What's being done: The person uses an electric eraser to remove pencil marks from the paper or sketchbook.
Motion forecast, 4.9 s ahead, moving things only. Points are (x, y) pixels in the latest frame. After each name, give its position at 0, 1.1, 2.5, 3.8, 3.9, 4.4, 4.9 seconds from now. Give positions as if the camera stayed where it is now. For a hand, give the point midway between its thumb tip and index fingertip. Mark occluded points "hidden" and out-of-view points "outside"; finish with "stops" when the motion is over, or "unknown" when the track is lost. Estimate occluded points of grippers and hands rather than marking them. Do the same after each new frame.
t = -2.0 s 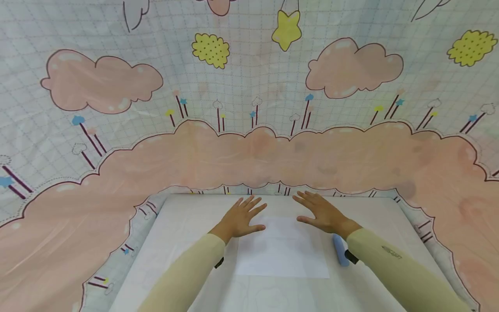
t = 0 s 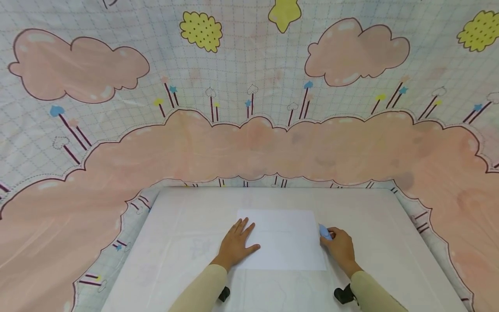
light blue electric eraser: (326, 233) (309, 234) (305, 236) (304, 240) stops
right hand: (319, 236) (300, 233) (294, 234) (296, 237) stops

